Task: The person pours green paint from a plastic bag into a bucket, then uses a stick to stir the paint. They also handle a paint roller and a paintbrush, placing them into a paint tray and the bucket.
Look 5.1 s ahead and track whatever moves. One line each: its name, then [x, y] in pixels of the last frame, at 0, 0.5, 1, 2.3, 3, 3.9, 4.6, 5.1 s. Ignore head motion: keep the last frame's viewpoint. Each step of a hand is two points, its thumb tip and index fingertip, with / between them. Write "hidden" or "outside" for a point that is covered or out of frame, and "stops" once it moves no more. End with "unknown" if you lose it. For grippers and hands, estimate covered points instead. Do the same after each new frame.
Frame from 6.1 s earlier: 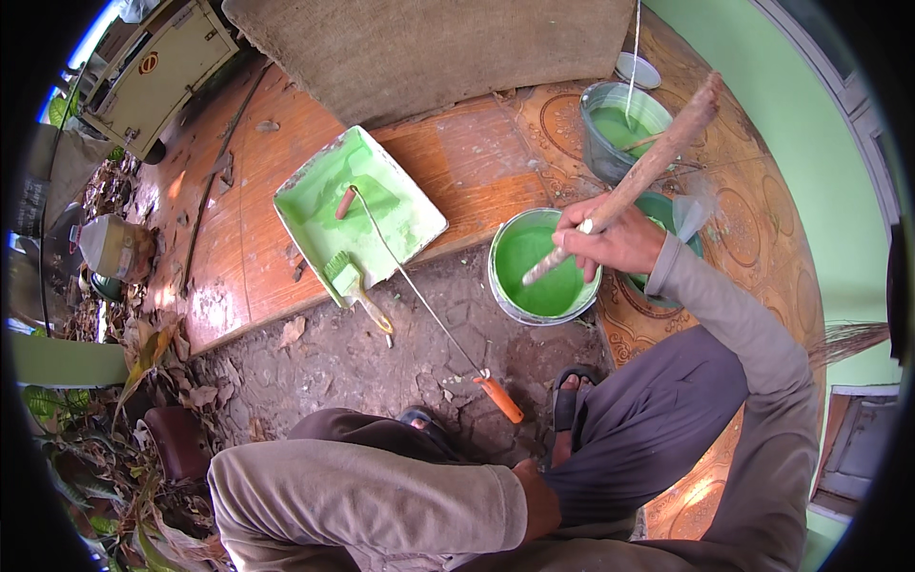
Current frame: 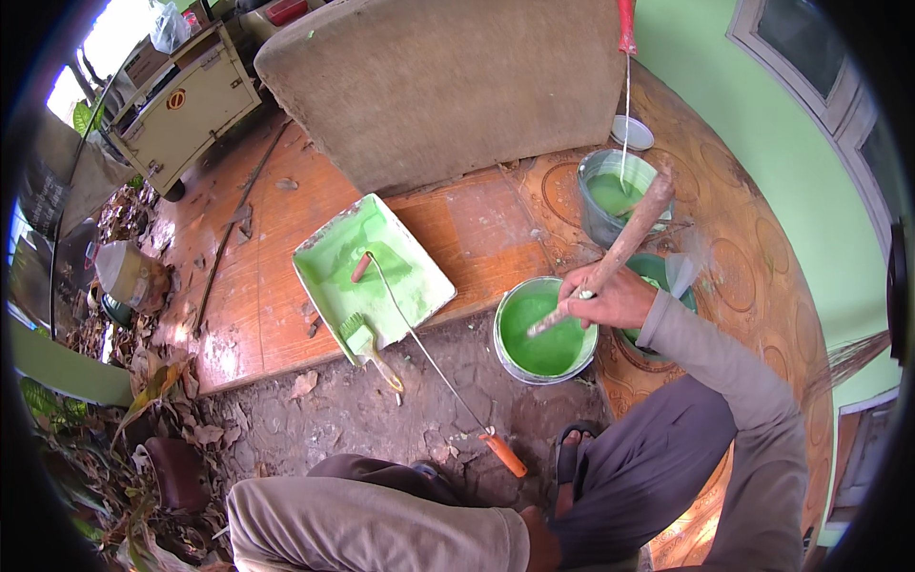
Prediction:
long wooden stirring stick: [606, 269] [617, 263] [607, 263] [605, 256] [608, 257] [613, 249] [603, 257] [614, 248]
right hand: [567, 307]/[573, 306] [576, 300]/[583, 298] [580, 301]/[589, 295] [574, 297]/[587, 305] [575, 297]/[589, 301] [574, 287]/[587, 298] [576, 295]/[590, 306] [574, 290]/[587, 296]

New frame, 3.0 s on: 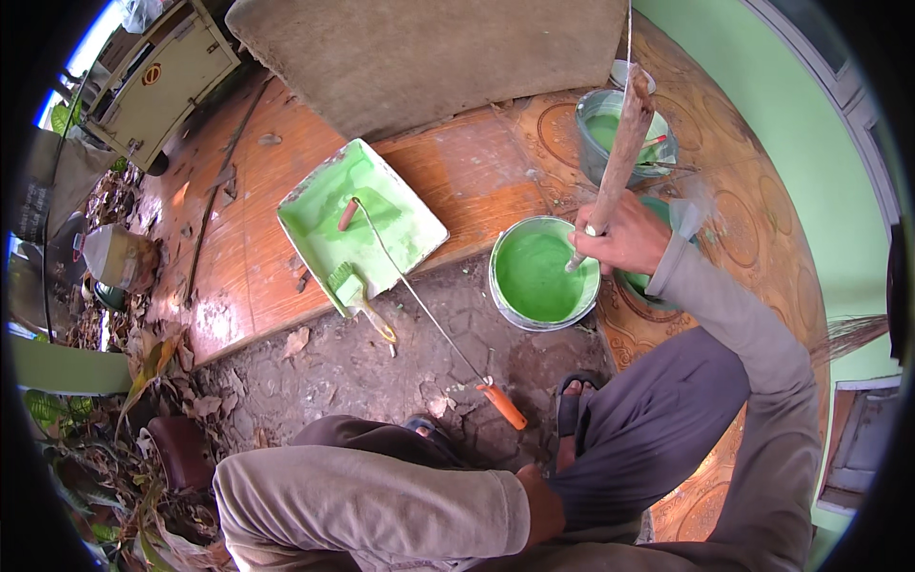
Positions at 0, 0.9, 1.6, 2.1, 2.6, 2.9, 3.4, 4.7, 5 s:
long wooden stirring stick: [609, 194] [614, 186] [604, 194] [615, 185] [629, 180] [651, 204] [684, 292] [660, 324] [651, 324]
white bucket of green paint: [545, 273] [545, 273] [545, 273] [545, 273] [545, 273] [545, 273] [544, 278] [536, 294] [532, 294]
left hand: [527, 533]/[529, 521] [526, 530]/[527, 521] [532, 528]/[533, 518] [532, 518]/[527, 506] [489, 280]/[482, 297] [505, 292]/[498, 297] [499, 280]/[487, 274] [480, 283]/[471, 273] [482, 284]/[471, 274]
right hand: [573, 237]/[589, 242] [572, 226]/[586, 239] [575, 235]/[590, 247] [573, 229]/[586, 237] [591, 222]/[596, 226] [611, 228]/[614, 233] [642, 290]/[637, 285] [611, 320]/[600, 304] [607, 332]/[593, 321]

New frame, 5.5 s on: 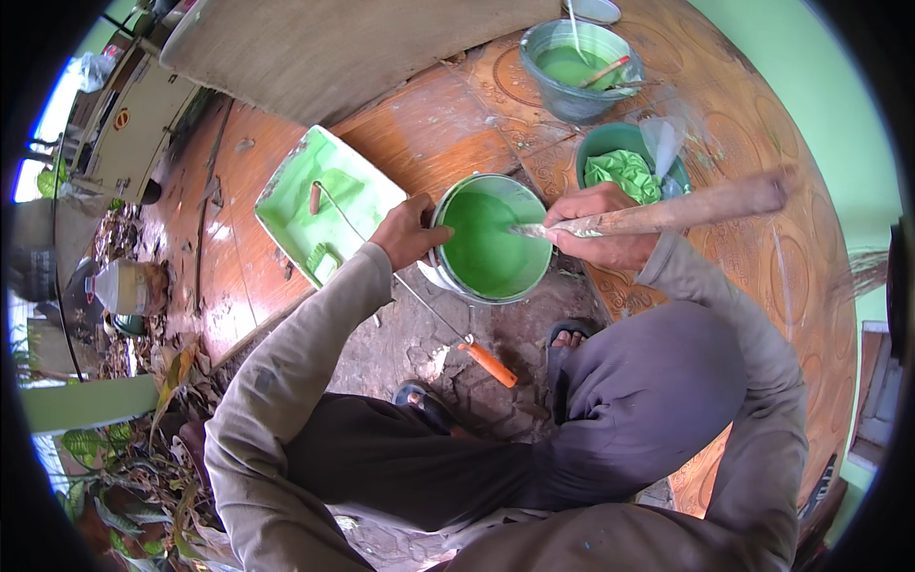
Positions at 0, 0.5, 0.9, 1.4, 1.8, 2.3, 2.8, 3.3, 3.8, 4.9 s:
long wooden stirring stick: [622, 222] [624, 205] [614, 187] [615, 168] [598, 172] [601, 170] [594, 178] [597, 177] [602, 182] [592, 169]
white bucket of green paint: [489, 239] [483, 236] [478, 236] [476, 236] stops
right hand: [558, 237]/[557, 228] [553, 223]/[553, 227] [551, 216]/[554, 224] [551, 202]/[551, 210] [548, 201]/[552, 212] [548, 201]/[552, 211] [544, 203]/[550, 214] [546, 201]/[549, 211] [545, 207]/[551, 218] [541, 198]/[545, 211]

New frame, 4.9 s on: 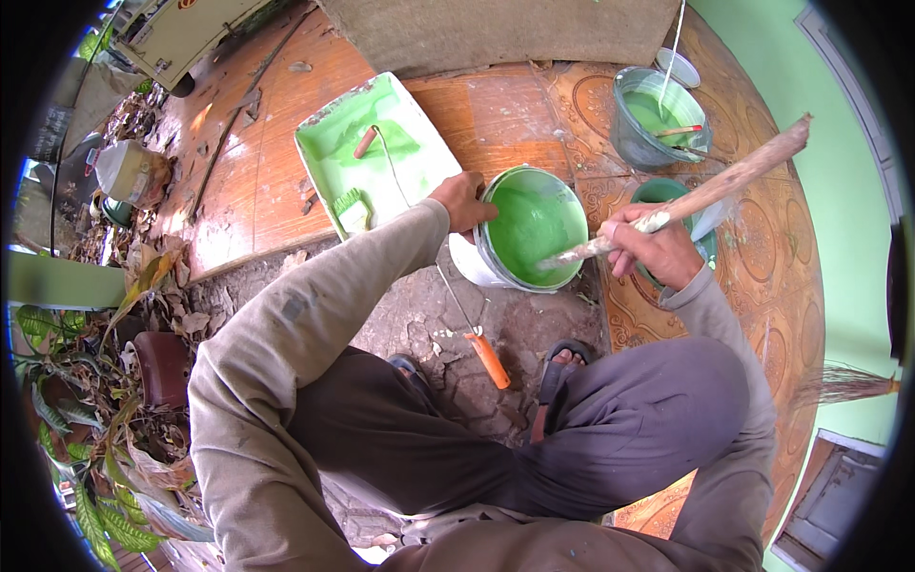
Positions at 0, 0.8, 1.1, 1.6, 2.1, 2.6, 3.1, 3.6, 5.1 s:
long wooden stirring stick: [665, 214] [667, 209] [669, 206] [667, 207] [663, 202] [666, 205] [696, 221] [709, 229] [685, 141]
white bucket of green paint: [526, 230] [526, 230] [525, 228] [525, 229] [526, 229] [524, 228] [512, 234] [502, 228] [559, 225]
left hand: [496, 212]/[482, 204] [493, 209]/[481, 202] [494, 210]/[480, 203] [493, 210]/[481, 203] [491, 209]/[479, 201] [492, 211]/[480, 203] [467, 210]/[464, 199] [454, 204]/[453, 195] [513, 220]/[512, 215]
right hand: [614, 222]/[610, 234] [614, 219]/[610, 230] [615, 210]/[610, 221] [611, 216]/[609, 230] [609, 216]/[608, 229] [610, 214]/[607, 227] [637, 213]/[630, 221] [649, 219]/[642, 225] [640, 152]/[660, 172]

